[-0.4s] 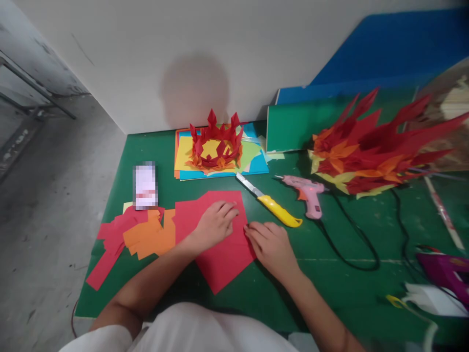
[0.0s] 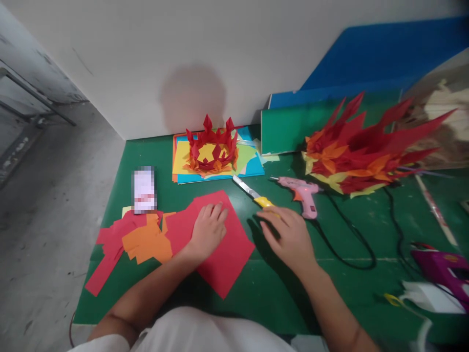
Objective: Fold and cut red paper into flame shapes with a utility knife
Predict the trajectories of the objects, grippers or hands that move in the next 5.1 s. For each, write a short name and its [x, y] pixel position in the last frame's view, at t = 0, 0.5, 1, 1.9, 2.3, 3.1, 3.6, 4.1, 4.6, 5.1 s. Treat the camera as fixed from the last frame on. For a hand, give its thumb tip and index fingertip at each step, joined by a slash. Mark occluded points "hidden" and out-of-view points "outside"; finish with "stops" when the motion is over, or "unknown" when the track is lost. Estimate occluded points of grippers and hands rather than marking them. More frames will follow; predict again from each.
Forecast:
yellow utility knife: [265, 203] [264, 221] [272, 236] [280, 241] [282, 244] [276, 240] [278, 239] [279, 240] [253, 236] [253, 233]
small folded red paper: [218, 218] [209, 214] stops
red paper sheet: [217, 252] [213, 248] [212, 249] [212, 249] [212, 249] [212, 249] [212, 249] [212, 249] [208, 248] [207, 248]
left hand: [221, 222]/[226, 211] [220, 214]/[219, 202] [212, 205]/[215, 200] [230, 243]/[218, 205] [222, 228]/[217, 214] [225, 225]/[217, 212] [227, 239]/[217, 213] [230, 233]/[217, 213] [222, 209]/[215, 208] [228, 216]/[216, 205]
right hand: [263, 222]/[257, 216] [266, 226]/[256, 214] [277, 241]/[261, 233] [283, 246]/[268, 236] [284, 250]/[269, 239] [279, 245]/[263, 235] [281, 245]/[267, 234] [281, 245]/[267, 234] [251, 240]/[243, 228] [253, 238]/[246, 226]

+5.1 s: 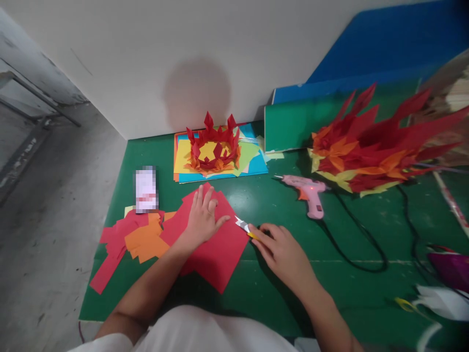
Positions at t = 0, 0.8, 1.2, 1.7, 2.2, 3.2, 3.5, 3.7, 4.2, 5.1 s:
yellow utility knife: [254, 235] [246, 213] [236, 201] [250, 199] [259, 200] stops
small folded red paper: [207, 214] [206, 214] [206, 213] [205, 213] [200, 215] [191, 219] [191, 219] [187, 220] [189, 236] [189, 236]
red paper sheet: [209, 248] [209, 248] [209, 248] [209, 248] [209, 248] [215, 243] [216, 243] [233, 235] [263, 198] [250, 216]
left hand: [229, 216]/[217, 205] [230, 215]/[212, 188] [229, 215]/[212, 188] [229, 215]/[217, 190] [223, 210]/[217, 191] [217, 204]/[215, 190] [218, 202]/[214, 195] [214, 199]/[208, 196] [216, 200]/[207, 183] [216, 199]/[213, 186]
right hand: [256, 239]/[249, 227] [247, 216]/[240, 206] [237, 203]/[231, 194] [251, 202]/[246, 192] [232, 245]/[235, 216] [228, 228]/[221, 187] [231, 223]/[224, 191] [248, 209]/[245, 184] [298, 189]/[303, 178] [279, 200]/[288, 176]

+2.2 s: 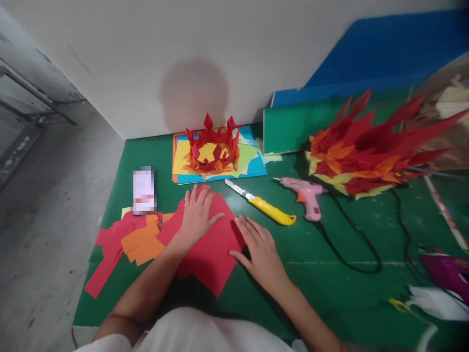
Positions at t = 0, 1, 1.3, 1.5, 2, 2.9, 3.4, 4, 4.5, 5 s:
small folded red paper: [199, 217] [190, 220] [190, 221] [186, 222] [188, 239] stops
red paper sheet: [207, 250] [213, 245] [215, 245] [232, 237] [263, 200] [250, 218] [256, 220] [267, 236] [242, 209] [230, 220]
left hand: [222, 212]/[216, 193] [216, 206]/[214, 192] [217, 204]/[212, 196] [213, 201]/[207, 198] [216, 202]/[206, 184] [215, 201]/[213, 188] [220, 204]/[216, 192] [225, 209]/[226, 207] [221, 204]/[220, 197] [232, 211]/[223, 202]
right hand: [231, 247]/[234, 218] [227, 230]/[220, 189] [230, 225]/[223, 193] [247, 211]/[244, 186] [297, 191]/[301, 181] [279, 202]/[287, 179] [291, 197]/[296, 177] [295, 199]/[292, 181] [270, 201]/[264, 181] [233, 216]/[239, 188]

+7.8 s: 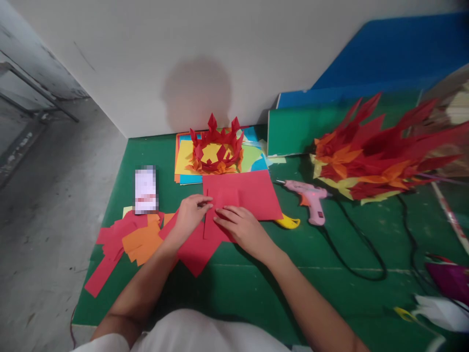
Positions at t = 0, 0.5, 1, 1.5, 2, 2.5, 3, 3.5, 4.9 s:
yellow utility knife: [285, 221] [285, 221] [285, 221] [285, 221] [285, 221] [285, 221] [285, 221] [278, 221] [285, 236]
red paper sheet: [222, 215] [222, 215] [222, 215] [222, 215] [223, 215] [224, 215] [224, 215] [222, 213] [213, 199]
left hand: [212, 204]/[214, 201] [211, 205]/[214, 201] [210, 206]/[213, 202] [209, 204]/[214, 203] [210, 206]/[215, 203] [210, 205]/[215, 203] [210, 206]/[215, 203] [207, 204]/[212, 202] [190, 195]/[194, 198]
right hand: [226, 225]/[213, 220] [226, 225]/[214, 220] [227, 226]/[214, 222] [226, 224]/[216, 219] [236, 210]/[233, 197] [238, 225]/[235, 212] [246, 202]/[242, 187] [270, 217]/[275, 190] [290, 244]/[276, 226]

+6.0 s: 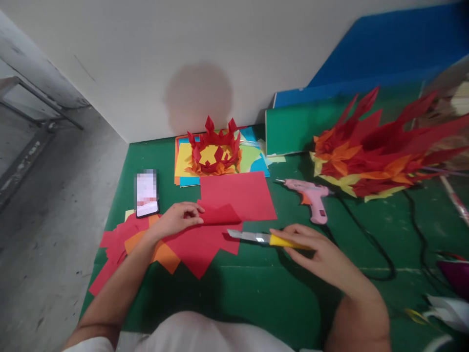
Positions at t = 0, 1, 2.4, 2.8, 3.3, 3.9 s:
yellow utility knife: [276, 240] [265, 226] [265, 224] [267, 218] [263, 212] [247, 204]
left hand: [204, 220]/[197, 224] [233, 228]/[230, 208] [234, 229]/[233, 207] [234, 229]/[234, 207] [233, 228]/[222, 204] [233, 228]/[220, 204]
right hand: [285, 246]/[268, 231] [271, 234]/[258, 222] [267, 231]/[258, 221] [271, 223]/[259, 216] [266, 219]/[254, 213] [249, 208]/[240, 205]

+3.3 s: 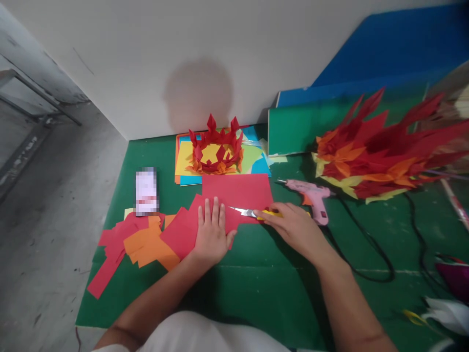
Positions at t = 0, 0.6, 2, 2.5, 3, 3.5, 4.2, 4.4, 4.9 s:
yellow utility knife: [265, 213] [249, 204] [281, 209] [289, 216] stops
red paper sheet: [215, 222] [214, 222] [213, 224] [212, 225] [202, 224] [196, 245] stops
red paper sheet: [238, 197] [238, 197] [238, 197] [225, 203] [238, 198] [249, 211] [225, 217] [224, 220] [235, 209]
left hand: [234, 227]/[222, 204] [234, 227]/[220, 204] [236, 228]/[227, 204] [235, 228]/[225, 216] [219, 221]/[224, 219] [195, 200]/[210, 189] [210, 206]/[212, 196] [212, 211]/[214, 194] [216, 210]/[217, 201]
right hand: [267, 219]/[255, 213] [250, 208]/[240, 204] [279, 211]/[283, 194] [249, 217]/[243, 198] [277, 207]/[272, 201] [285, 205]/[288, 199] [259, 222]/[240, 213] [253, 226]/[237, 227] [262, 219]/[257, 219]

